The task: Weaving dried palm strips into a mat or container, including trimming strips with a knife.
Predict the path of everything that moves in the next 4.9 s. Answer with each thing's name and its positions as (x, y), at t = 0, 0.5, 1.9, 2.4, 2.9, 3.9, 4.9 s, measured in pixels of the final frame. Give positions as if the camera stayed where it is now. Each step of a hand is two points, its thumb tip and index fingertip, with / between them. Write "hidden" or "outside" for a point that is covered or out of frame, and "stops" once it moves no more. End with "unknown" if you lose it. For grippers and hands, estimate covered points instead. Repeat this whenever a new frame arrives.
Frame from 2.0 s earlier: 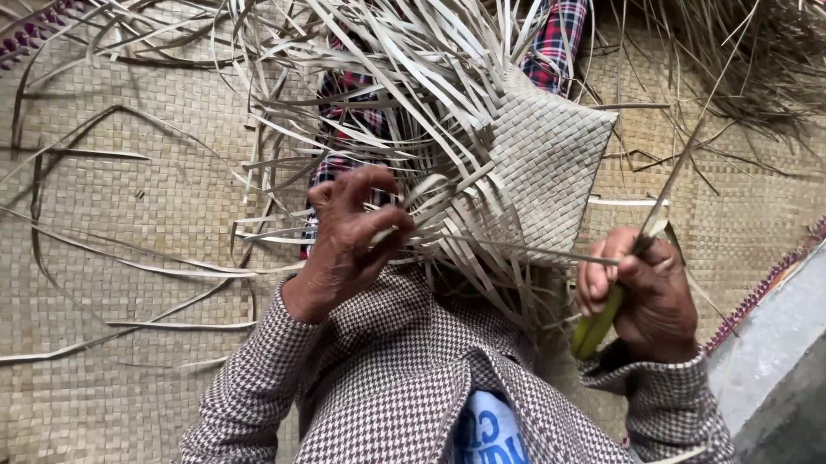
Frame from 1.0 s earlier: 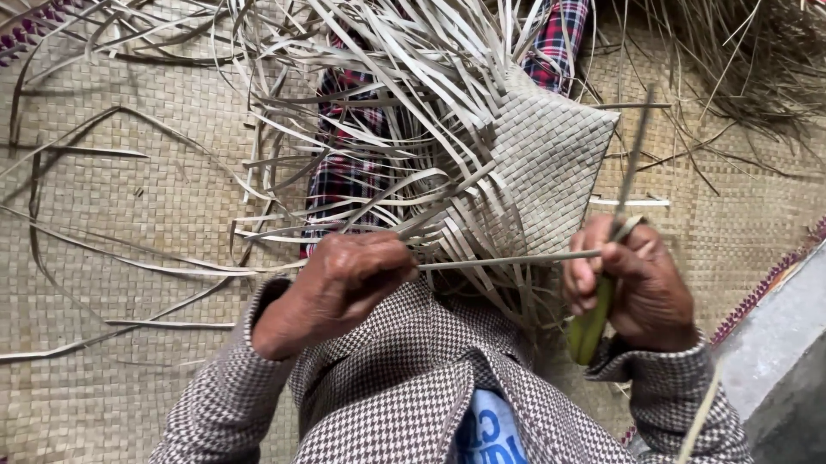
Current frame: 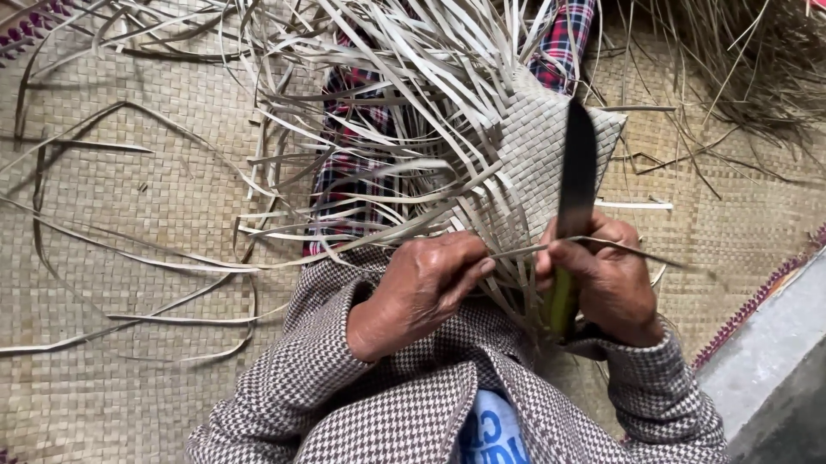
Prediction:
knife with green handle: (573, 219) (513, 238) (580, 234) (652, 208) (604, 208) (543, 213) (789, 206)
left hand: (489, 262)/(484, 274) (504, 273)/(494, 294) (427, 269)/(430, 279) (507, 376)/(515, 380) (383, 154)/(388, 123) (474, 208)/(473, 205) (465, 187)/(464, 186)
right hand: (548, 247)/(553, 248) (498, 271)/(504, 271) (571, 253)/(574, 266) (625, 229)/(624, 232) (571, 243)/(579, 231) (517, 254)/(517, 243) (769, 281)/(744, 213)

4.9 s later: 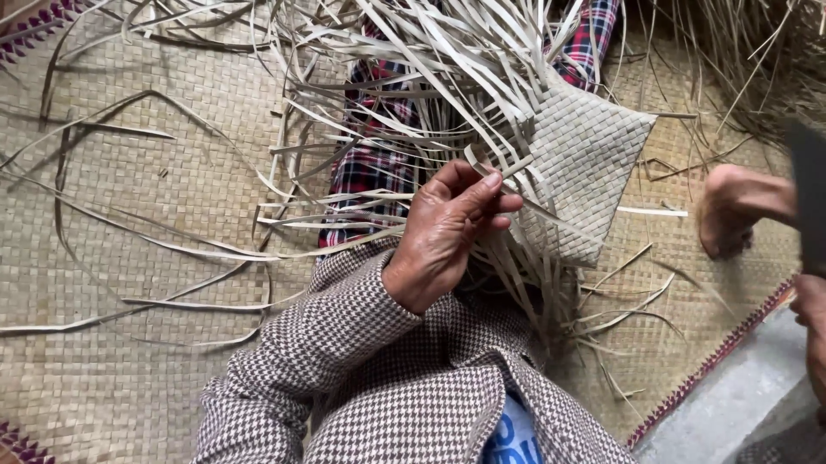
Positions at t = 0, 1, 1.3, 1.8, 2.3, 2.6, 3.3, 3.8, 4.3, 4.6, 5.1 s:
knife with green handle: (812, 213) (524, 221) (451, 204) (384, 190) (410, 196) (454, 217) (487, 218) (526, 229) (540, 208) (562, 219) (591, 214)
left hand: (491, 181)/(489, 180) (502, 189)/(492, 191) (498, 194)/(501, 187) (461, 187)/(463, 192) (474, 192)/(467, 197) (469, 188)/(462, 187) (492, 223)/(484, 209) (442, 202)/(419, 219) (504, 233)/(513, 204) (471, 235)/(472, 239) (495, 223)/(511, 201)
right hand: (789, 286)/(765, 219) (541, 231)/(527, 236) (546, 198)/(521, 230) (492, 208)/(491, 203) (513, 205)/(506, 208) (544, 237)/(539, 243) (546, 239)/(543, 239) (578, 245)/(566, 258) (532, 240)/(529, 238) (560, 247)/(548, 266) (561, 238)/(556, 255)

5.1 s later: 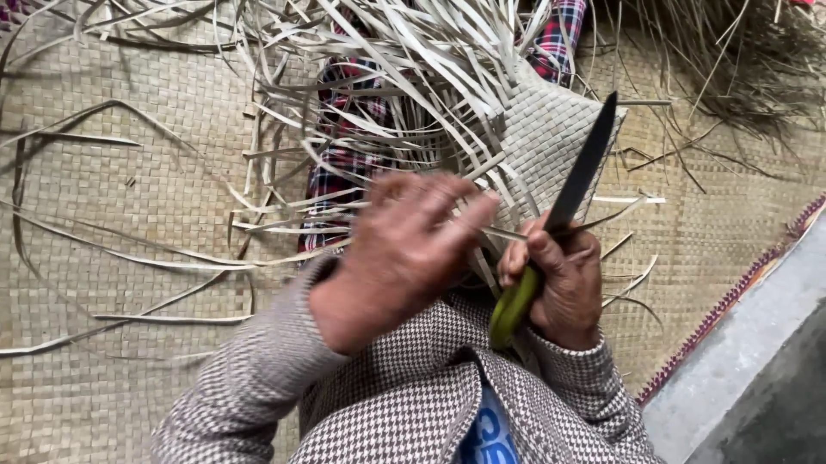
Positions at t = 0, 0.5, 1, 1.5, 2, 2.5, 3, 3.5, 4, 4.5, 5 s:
knife with green handle: (560, 217) (589, 244) (680, 246) (508, 288) stops
partly woven palm basket: (536, 148) (536, 148) (536, 148) (536, 148) (527, 167) (521, 153) (514, 153) (523, 159) (520, 163) (521, 166) (515, 152)
left hand: (472, 223)/(487, 201) (409, 221)/(398, 238) (138, 103)/(136, 115) (447, 189)/(436, 193) (460, 195)/(456, 209) (465, 203)/(467, 205) (457, 203)/(459, 211) (455, 198)/(458, 213) (450, 193)/(450, 208) (454, 194)/(453, 205) (449, 192)/(456, 203)
right hand: (539, 236)/(534, 253) (573, 253)/(558, 275) (668, 235)/(678, 238) (628, 219)/(632, 206) (565, 170)/(568, 149) (483, 176)/(479, 172) (449, 177)/(450, 185) (485, 233)/(475, 245) (690, 284)/(677, 297) (645, 241)/(643, 247) (466, 216)/(487, 209)

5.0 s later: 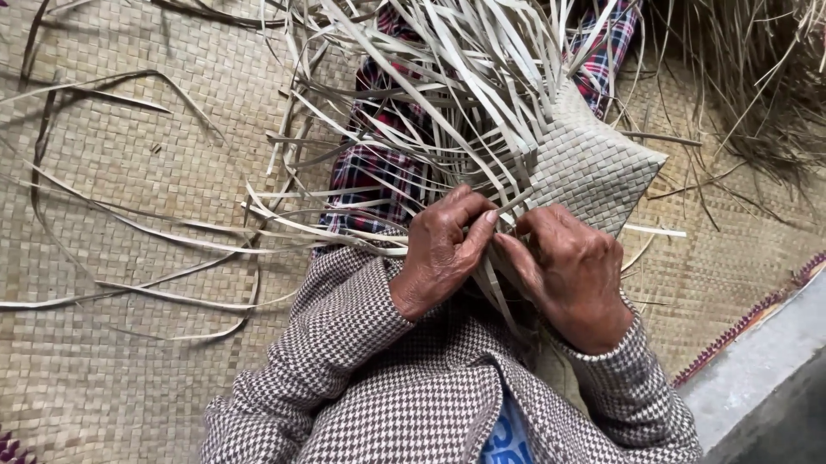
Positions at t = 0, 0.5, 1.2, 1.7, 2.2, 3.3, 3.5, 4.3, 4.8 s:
partly woven palm basket: (565, 178) (567, 180) (564, 184) (561, 182) (560, 182) (559, 183) (554, 193) stops
left hand: (491, 209)/(496, 220) (491, 211)/(491, 221) (496, 210)/(500, 213) (496, 209)/(499, 214) (496, 203)/(503, 216) (509, 201)/(505, 206) (507, 206)/(508, 202) (507, 208)/(511, 219) (509, 201)/(503, 213)
right hand: (504, 234)/(525, 230) (518, 235)/(503, 237) (529, 208)/(521, 208) (536, 213)/(534, 213) (545, 243)/(525, 278) (508, 204)/(506, 199) (557, 222)/(545, 189) (516, 189)/(524, 197) (565, 243)/(555, 254)

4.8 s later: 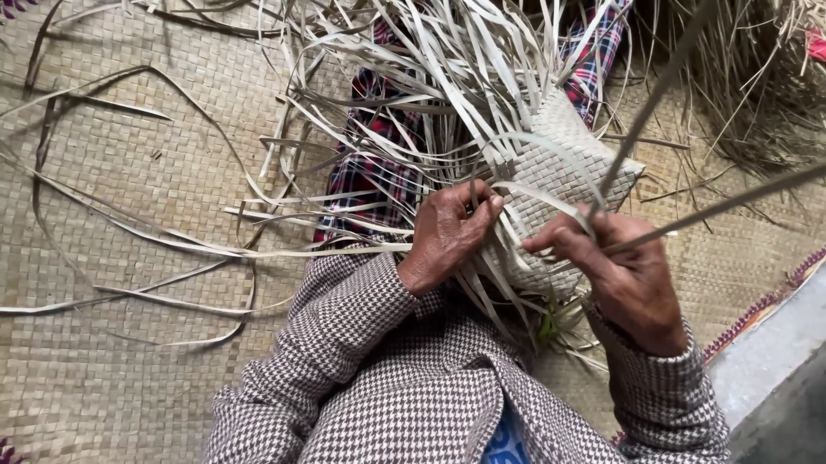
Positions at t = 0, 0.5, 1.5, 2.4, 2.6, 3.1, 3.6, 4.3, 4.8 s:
knife with green handle: (549, 320) (549, 320) (549, 320) (549, 320) (549, 320) (549, 320) (549, 320) (595, 279) (601, 337)
left hand: (502, 198)/(497, 210) (503, 199)/(500, 210) (509, 196)/(512, 192) (515, 190)/(505, 202) (517, 197)/(509, 190) (479, 102)/(490, 89) outside outside (451, 203)/(445, 212)
right hand: (556, 237)/(547, 248) (518, 221)/(517, 224) (513, 191)/(517, 190) (650, 359)/(660, 319) (474, 285)/(529, 216) (506, 283)/(527, 238) (540, 323)/(569, 272) (572, 304)/(561, 299) (631, 301)/(637, 313)

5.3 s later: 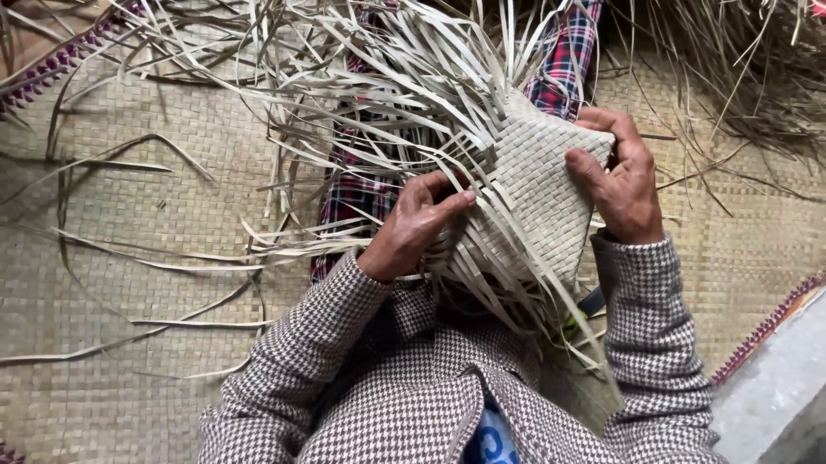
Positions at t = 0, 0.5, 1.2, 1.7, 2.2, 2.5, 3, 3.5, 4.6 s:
partly woven palm basket: (529, 191) (508, 200) (508, 180) (507, 192) (501, 186) (501, 186) (503, 183) (500, 189) (558, 203)
left hand: (472, 200)/(469, 203) (481, 208)/(466, 214) (474, 215)/(452, 182) (489, 208)/(409, 132) (452, 233)/(425, 227) (488, 214)/(480, 192) (435, 198)/(430, 192) (428, 209)/(424, 214) (515, 246)/(507, 244)
right hand: (567, 150)/(585, 117) (533, 191)/(566, 160) (473, 211)/(478, 210) (656, 204)/(656, 197) (782, 115)/(745, 100) (495, 257)/(478, 174) (487, 216)/(477, 188) (541, 172)/(568, 137) (575, 111)/(546, 111)

